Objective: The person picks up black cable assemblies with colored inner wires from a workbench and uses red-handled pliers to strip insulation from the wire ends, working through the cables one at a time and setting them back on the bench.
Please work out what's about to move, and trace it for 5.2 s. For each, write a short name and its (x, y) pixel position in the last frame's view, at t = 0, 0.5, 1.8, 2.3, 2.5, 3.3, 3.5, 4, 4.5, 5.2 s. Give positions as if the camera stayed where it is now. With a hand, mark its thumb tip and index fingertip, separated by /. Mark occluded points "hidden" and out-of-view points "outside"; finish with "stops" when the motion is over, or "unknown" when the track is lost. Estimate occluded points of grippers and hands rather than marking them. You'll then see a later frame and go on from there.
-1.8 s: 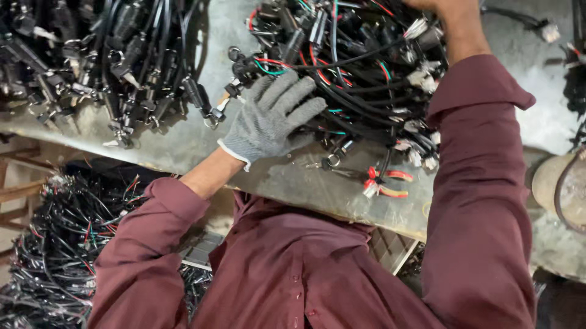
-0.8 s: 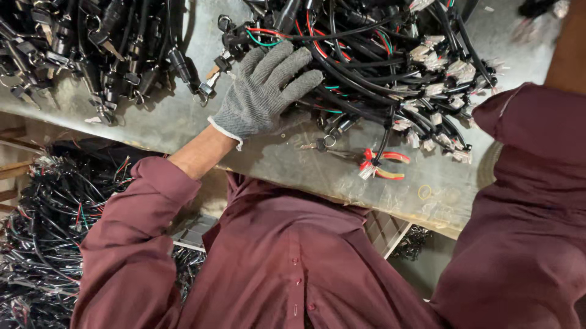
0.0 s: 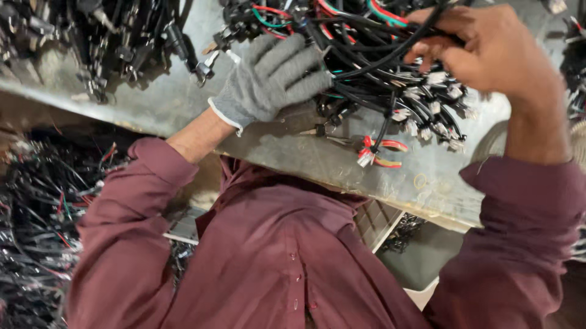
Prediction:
black cable assembly with key switch: (401, 48) (431, 26) (271, 176) (384, 227) (372, 219) (246, 153) (223, 151) (228, 127) (259, 111) (253, 104)
left hand: (309, 97)/(330, 76) (330, 105)/(347, 66) (231, 138)/(259, 136) (351, 234)/(353, 239) (341, 229)/(346, 216) (308, 164)/(299, 145) (311, 167)/(302, 146) (313, 167)/(318, 136) (318, 167)/(327, 149) (310, 168)/(313, 156)
right hand: (428, 47)/(405, 29) (471, 12)/(451, 10) (284, 194)/(291, 185) (537, 233)/(445, 248) (533, 220)/(486, 225) (317, 164)/(328, 140) (321, 163)/(322, 145) (318, 163)/(319, 142) (316, 163)/(307, 149) (318, 165)/(325, 143)

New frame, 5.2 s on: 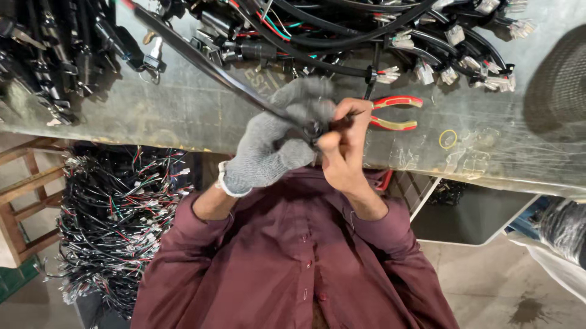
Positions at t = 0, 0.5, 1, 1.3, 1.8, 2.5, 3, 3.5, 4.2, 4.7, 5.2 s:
red and yellow handled pliers: (375, 112) (374, 110) (397, 158) (329, 134) (331, 135) (341, 147) (341, 150) (339, 145) (345, 107) stops
black cable assembly with key switch: (233, 84) (343, 50) (349, 58) (369, 82) (368, 68) (408, 84) (409, 82) (422, 124) (103, 103) hidden hidden
left hand: (310, 144)/(312, 130) (294, 129)/(302, 106) (293, 140)/(307, 105) (291, 154)/(292, 122) (315, 164)/(303, 114) (313, 163)/(318, 129) (304, 156)/(316, 131) (322, 198)/(335, 143) (139, 101)/(74, 63) (213, 16)/outside (198, 20)/outside
right hand: (323, 137)/(331, 107) (370, 126)/(393, 95) (341, 137)/(355, 125) (312, 126)/(327, 113) (324, 135)/(326, 118) (332, 146)/(338, 135) (333, 149)/(340, 137) (308, 144)/(333, 135) (314, 113)/(356, 83) outside outside

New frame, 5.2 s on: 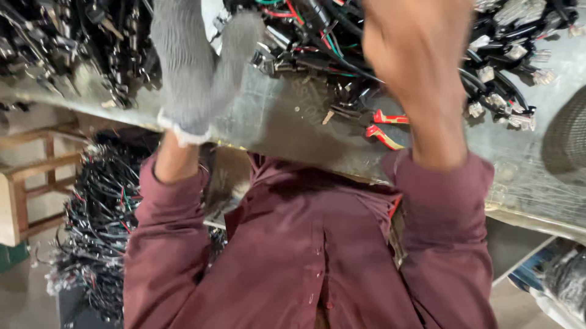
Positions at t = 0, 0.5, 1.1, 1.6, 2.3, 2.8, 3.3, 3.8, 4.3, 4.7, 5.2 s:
red and yellow handled pliers: (375, 125) (375, 125) (375, 125) (375, 125) (375, 125) (375, 125) (375, 125) (375, 125) (375, 125) (405, 140) (363, 156)
black cable assembly with key switch: hidden (424, 94) (283, 141) (411, 224) (285, 140) (259, 116) (273, 99) (237, 157) (324, 70) (396, 89) (410, 104)
left hand: (259, 33)/(237, 11) (324, 138)/(339, 126) (273, 156)/(287, 139) (381, 239)/(393, 225) (335, 151)/(334, 129) (335, 163)/(345, 119) (331, 172)/(341, 142) (326, 192)/(335, 173) (336, 146)/(345, 114) (338, 162)/(348, 136) (340, 182)/(334, 117)
right hand: (376, 9)/(366, 7) (378, 176)/(355, 145) (313, 166)/(324, 155) (573, 233)/(509, 240) (361, 156)/(354, 129) (345, 160)/(348, 137) (346, 164)/(335, 156) (332, 190)/(304, 165) (332, 166)/(364, 132) (392, 141)/(402, 129) (338, 142)/(367, 143)

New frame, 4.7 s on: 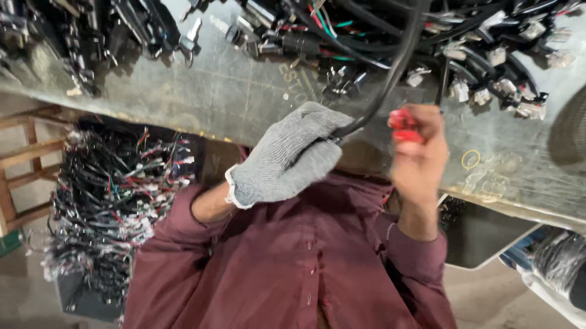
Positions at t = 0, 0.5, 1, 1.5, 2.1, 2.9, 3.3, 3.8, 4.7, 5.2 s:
red and yellow handled pliers: (403, 128) (359, 145) (355, 149) (346, 156) (355, 161) (368, 111) stops
black cable assembly with key switch: (396, 73) (410, 90) (408, 84) (402, 85) (428, 138) hidden hidden hidden hidden hidden
black cable assembly with key switch: hidden hidden hidden hidden hidden hidden (469, 153) (404, 164) (297, 132) (424, 199)
left hand: (330, 154)/(342, 125) (333, 176)/(327, 105) (326, 165)/(330, 120) (321, 159)/(330, 109) (329, 185)/(349, 126) (252, 70)/(220, 3) (357, 178)/(381, 155) (370, 226)/(376, 214) (308, 172)/(321, 131) (363, 199)/(370, 181)
right hand: (390, 129)/(400, 115) (332, 129)/(362, 131) (339, 151)/(351, 137) (332, 156)/(354, 147) (333, 154)/(346, 138) outside (527, 211)/(552, 154) (420, 185)/(404, 166) (338, 168)/(347, 131) outside/(545, 243)

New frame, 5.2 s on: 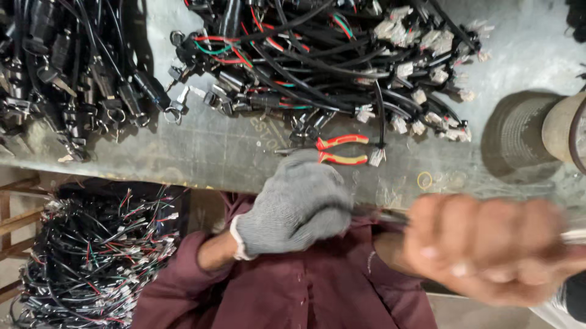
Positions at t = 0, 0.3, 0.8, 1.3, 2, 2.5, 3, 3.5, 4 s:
red and yellow handled pliers: (325, 151) (325, 151) (325, 151) (325, 151) (325, 151) (325, 151) (359, 162) (327, 172) (326, 175)
black cable assembly with key switch: (389, 218) (304, 116) (241, 161) (237, 151) (278, 193) (302, 108) (329, 117) (342, 124) (356, 127)
left hand: (338, 226)/(341, 208) (293, 174)/(304, 176) (302, 184)/(296, 155) (305, 190)/(307, 147) (308, 213)/(317, 197) (307, 178)/(317, 151) (300, 188)/(309, 169) (289, 198)/(294, 169) (296, 210)/(302, 172)
right hand: (565, 221)/(492, 241) (367, 143)/(347, 142) (316, 182)/(323, 157) (320, 190)/(316, 165) (312, 204)/(290, 170) (323, 178)/(332, 167) (332, 173)/(347, 155) (304, 172)/(321, 157) (298, 171)/(325, 169)

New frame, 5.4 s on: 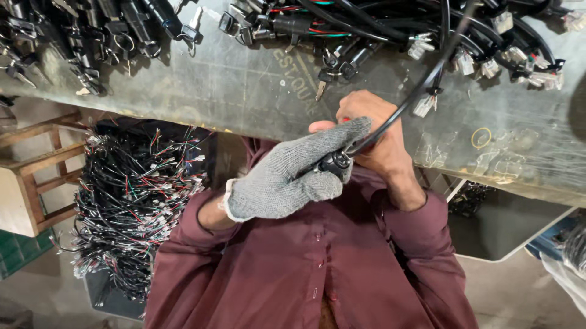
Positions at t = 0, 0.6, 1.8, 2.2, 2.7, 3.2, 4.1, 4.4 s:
red and yellow handled pliers: hidden (353, 95) (374, 101) stops
black cable assembly with key switch: (417, 91) outside outside stops
black cable assembly with key switch: hidden hidden outside outside outside outside (276, 120) (285, 96)
black cable assembly with key switch: hidden hidden (400, 24) (398, 19) (384, 10) outside outside outside
left hand: (331, 179)/(354, 132) (206, 11)/outside (293, 42)/(286, 25) (295, 50)/(290, 36) (300, 32)/(297, 26) (242, 19)/(280, 8) (298, 106)/(299, 99) (319, 162)/(332, 128)
right hand: (318, 133)/(348, 124) (314, 110)/(358, 68) (327, 25)/(325, 19) (310, 54)/(318, 16) (330, 80)/(328, 41) outside (305, 149)/(313, 145) (331, 143)/(332, 121)

